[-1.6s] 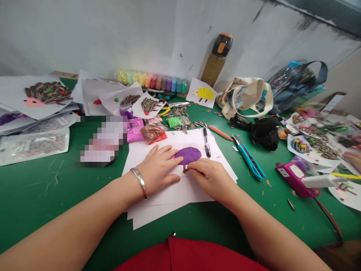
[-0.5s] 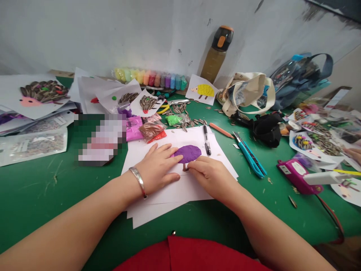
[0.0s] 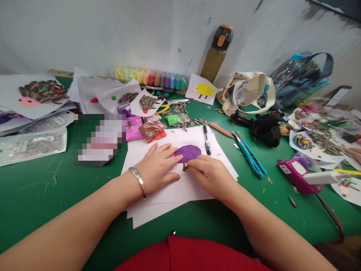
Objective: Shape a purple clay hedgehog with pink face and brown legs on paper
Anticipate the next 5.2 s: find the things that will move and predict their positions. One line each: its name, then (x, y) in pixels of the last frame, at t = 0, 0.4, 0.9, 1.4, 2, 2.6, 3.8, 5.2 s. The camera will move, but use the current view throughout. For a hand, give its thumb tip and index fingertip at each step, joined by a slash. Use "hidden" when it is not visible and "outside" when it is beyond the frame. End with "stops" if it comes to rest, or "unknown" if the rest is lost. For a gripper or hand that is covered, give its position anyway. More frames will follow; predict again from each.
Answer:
sunflower seed: (186, 168) (186, 168) (186, 169) (187, 170) (187, 168) (186, 169) (186, 167) (212, 146)
right hand: (190, 167)/(184, 169) (191, 167)/(185, 169) (190, 168)/(184, 171) (190, 168)/(186, 172) (191, 167)/(188, 171) (191, 167)/(188, 171) (191, 166)/(186, 169) (217, 147)/(211, 148)

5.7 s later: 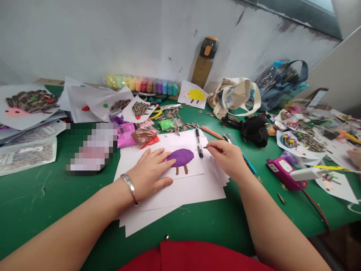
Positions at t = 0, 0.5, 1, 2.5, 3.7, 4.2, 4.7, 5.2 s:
sunflower seed: (205, 148) (196, 159) (189, 172) (190, 171) (188, 171) (198, 155) (207, 145) (205, 149)
left hand: (170, 178)/(175, 162) (169, 178)/(175, 163) (170, 179)/(175, 163) (171, 178)/(176, 163) (170, 179)/(175, 163) (169, 178)/(175, 162) (169, 177)/(175, 162) (165, 166)/(170, 153)
right hand: (210, 148)/(205, 149) (202, 157)/(197, 158) (193, 170)/(188, 175) (196, 169)/(190, 173) (193, 169)/(188, 174) (202, 155)/(198, 155) (212, 146)/(208, 149) (209, 151)/(205, 152)

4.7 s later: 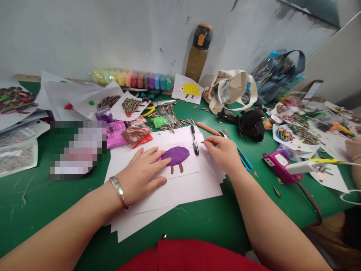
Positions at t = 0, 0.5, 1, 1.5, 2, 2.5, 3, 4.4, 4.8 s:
bag of brown clay: (136, 134) (136, 134) (136, 134) (137, 131) (148, 146) (152, 145) (152, 141) hidden hidden
bag of black clay: hidden hidden hidden hidden hidden (134, 129) (143, 114) (152, 148) (146, 143)
left hand: (163, 177)/(170, 162) (159, 167)/(164, 152) (152, 160)/(164, 154) (134, 143)/(143, 136) (145, 149)/(152, 144) (145, 154)/(153, 145) (144, 149)/(151, 143) (149, 150)/(153, 144) (148, 145)/(145, 127)
right hand: (207, 144)/(203, 146) (204, 149)/(201, 150) (200, 148)/(196, 151) (193, 145)/(189, 150) (139, 129)/(134, 132) (141, 126)/(136, 122) (150, 108)/(149, 115) (166, 137)/(160, 141) (158, 150)/(165, 154)

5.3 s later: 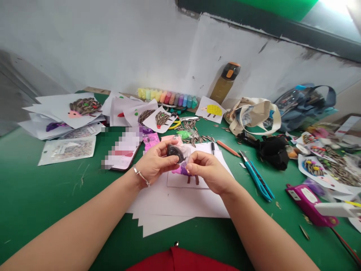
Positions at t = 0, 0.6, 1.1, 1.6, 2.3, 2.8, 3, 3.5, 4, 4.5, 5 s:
bag of black clay: (176, 154) (177, 154) (175, 152) (159, 138) (164, 142) (163, 142) (165, 144) (158, 141) (159, 142) (169, 151) (166, 149)
bag of pale pink clay: (171, 140) (171, 140) (171, 140) (171, 140) (171, 140) (171, 140) (171, 140) (171, 140) (170, 142) (194, 145) (185, 154)
left hand: (184, 157)/(180, 143) (183, 158)/(180, 144) (181, 155)/(179, 142) (162, 140)/(160, 133) (167, 144)/(166, 137) (166, 144)/(165, 137) (168, 146)/(167, 140) (166, 143)/(161, 137) (165, 143)/(161, 138) (173, 153)/(170, 141) (188, 168)/(193, 162)
right hand: (186, 167)/(191, 168) (193, 159)/(192, 165) (194, 160)/(191, 156) (202, 160)/(203, 159) (199, 152)/(199, 151) (197, 150)/(197, 155) (197, 150)/(199, 155) (185, 140)/(186, 144) (178, 141)/(183, 142) (204, 144)/(206, 147) (187, 156)/(188, 163)

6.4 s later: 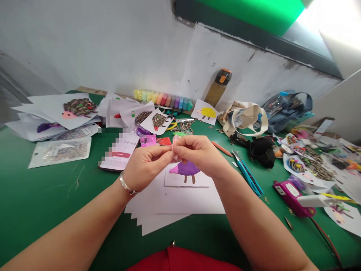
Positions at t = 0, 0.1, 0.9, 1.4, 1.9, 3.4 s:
bag of pale pink clay: (177, 146) (175, 146) (174, 153) (173, 152) (178, 152) (194, 139)
left hand: (177, 154)/(181, 154) (174, 153)/(179, 158) (170, 153)/(170, 159) (174, 154)/(175, 158) (177, 157)/(177, 161) (168, 153)/(172, 145)
right hand: (174, 149)/(176, 156) (174, 149)/(176, 156) (178, 157)/(177, 161) (178, 153)/(172, 151) (180, 154)/(182, 155) (198, 145)/(189, 141)

